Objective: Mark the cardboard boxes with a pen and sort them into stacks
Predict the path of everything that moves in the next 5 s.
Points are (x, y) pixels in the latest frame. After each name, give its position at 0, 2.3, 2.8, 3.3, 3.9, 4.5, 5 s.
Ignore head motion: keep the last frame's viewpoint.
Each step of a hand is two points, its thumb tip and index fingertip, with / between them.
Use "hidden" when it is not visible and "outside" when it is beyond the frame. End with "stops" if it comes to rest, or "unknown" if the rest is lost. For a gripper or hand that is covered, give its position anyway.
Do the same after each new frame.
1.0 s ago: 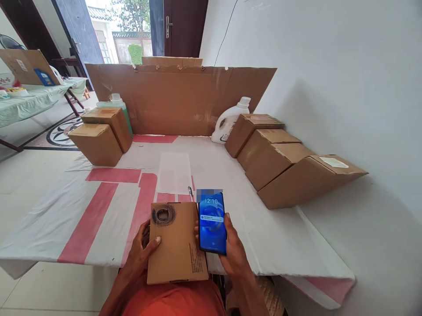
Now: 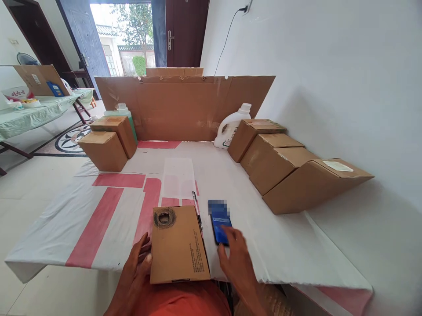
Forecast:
flat cardboard box with black print: (179, 244) hidden hidden (329, 206) stops
plain cardboard box with torn corner: (104, 151) (104, 151) (128, 155) (157, 188) (156, 187) (158, 204) (159, 230)
left hand: (149, 250)/(148, 235) (90, 144)/(86, 144) (112, 166)/(120, 165) (170, 231)/(161, 206) (153, 216)/(143, 196) (142, 209)/(133, 188) (149, 213)/(148, 195)
right hand: (219, 243)/(216, 227) (165, 185)/(165, 189) (138, 173)/(145, 164) unknown

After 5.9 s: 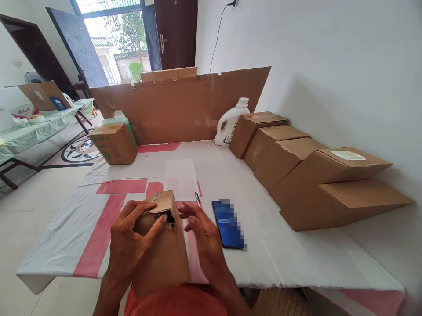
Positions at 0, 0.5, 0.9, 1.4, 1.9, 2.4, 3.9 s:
smartphone: (228, 224) (228, 224) (228, 224) (228, 224) (228, 224) (228, 224) (173, 261)
plain cardboard box with torn corner: (160, 246) (157, 242) (156, 241) (152, 241) (153, 241) (157, 241) (142, 248)
pen: (198, 200) (206, 203) (218, 225) (216, 225) (242, 187) (193, 209) hidden
left hand: (162, 214)/(158, 205) (149, 204)/(158, 198) (149, 203)/(158, 199) (149, 205)/(158, 202) (149, 206)/(159, 202) (149, 205)/(157, 202) (148, 212)/(157, 209)
right hand: (187, 213)/(181, 203) (201, 207)/(205, 215) (185, 213)/(180, 212) (179, 218)/(176, 224) (205, 190)/(204, 198) (196, 217)/(196, 213) (198, 233)/(149, 267)

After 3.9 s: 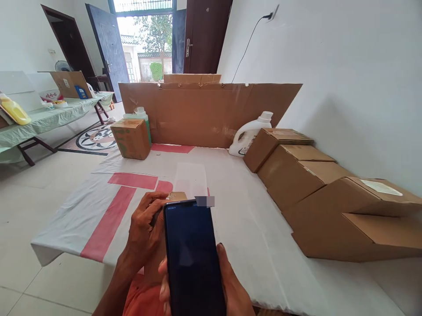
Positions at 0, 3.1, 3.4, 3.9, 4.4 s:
smartphone: (193, 259) (232, 226) stops
plain cardboard box with torn corner: (160, 241) outside outside outside hidden
left hand: (165, 208)/(174, 207) outside/(420, 270) outside outside/(369, 272) (239, 201)/(237, 198)
right hand: (218, 237)/(167, 260) outside outside (377, 307)/(410, 313) (229, 222)/(250, 203)

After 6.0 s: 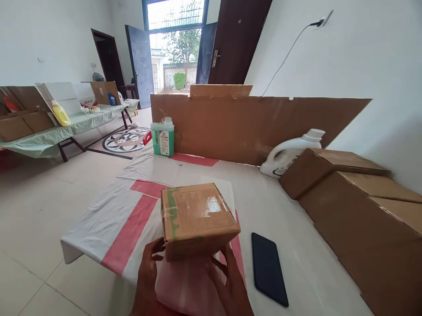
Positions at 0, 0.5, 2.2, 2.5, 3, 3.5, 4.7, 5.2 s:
pen: (235, 253) (235, 253) (235, 253) (235, 253) (235, 253) (235, 253) hidden (268, 296)
cardboard box with green print: (196, 221) (188, 217) (196, 215) (191, 211) (195, 256) (200, 298) (211, 304) (209, 303)
left hand: (152, 254)/(159, 238) (167, 220)/(166, 215) (156, 243)/(168, 230) (151, 213)/(156, 202) (160, 217)/(167, 197) (177, 254)/(167, 215) (193, 267)/(194, 227) unknown
right hand: (211, 259)/(219, 235) (209, 252)/(207, 240) (243, 221)/(225, 199) (224, 208)/(209, 195) (240, 230)/(219, 221) (218, 241)/(231, 215) unknown

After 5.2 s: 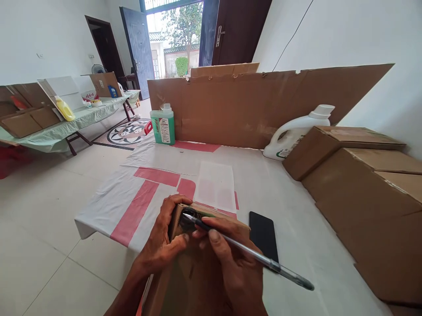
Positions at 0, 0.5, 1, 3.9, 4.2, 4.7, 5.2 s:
smartphone: (264, 239) (264, 239) (264, 239) (239, 255) (266, 242) (266, 246) (266, 243)
pen: (247, 251) (243, 247) (283, 193) hidden (228, 230) stops
cardboard box with green print: (202, 261) (201, 261) (199, 260) (176, 261) (186, 263) (187, 253) (183, 246)
right hand: (213, 230)/(205, 222) (207, 229)/(200, 230) (254, 190)/(246, 194) (266, 248)/(226, 245) (274, 234)/(265, 238) (274, 245)/(274, 249) unknown

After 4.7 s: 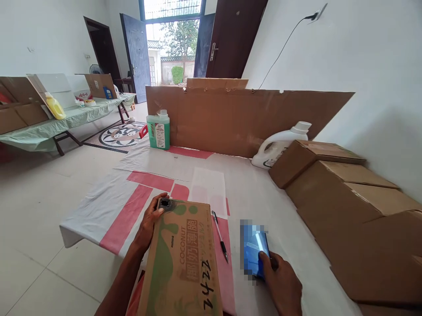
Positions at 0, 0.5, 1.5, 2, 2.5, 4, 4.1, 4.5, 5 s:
plain cardboard box with torn corner: hidden hidden hidden hidden hidden outside outside (198, 213) (200, 213)
cardboard box with green print: (183, 258) (179, 251) (159, 175) (156, 141) (155, 135) stops
left hand: (162, 205)/(166, 195) (143, 246)/(156, 232) (146, 190)/(148, 185) (148, 146)/(148, 146) (146, 146)/(143, 146) outside/(391, 294) outside/(324, 257) (163, 225)/(167, 209) (170, 217)/(173, 206)

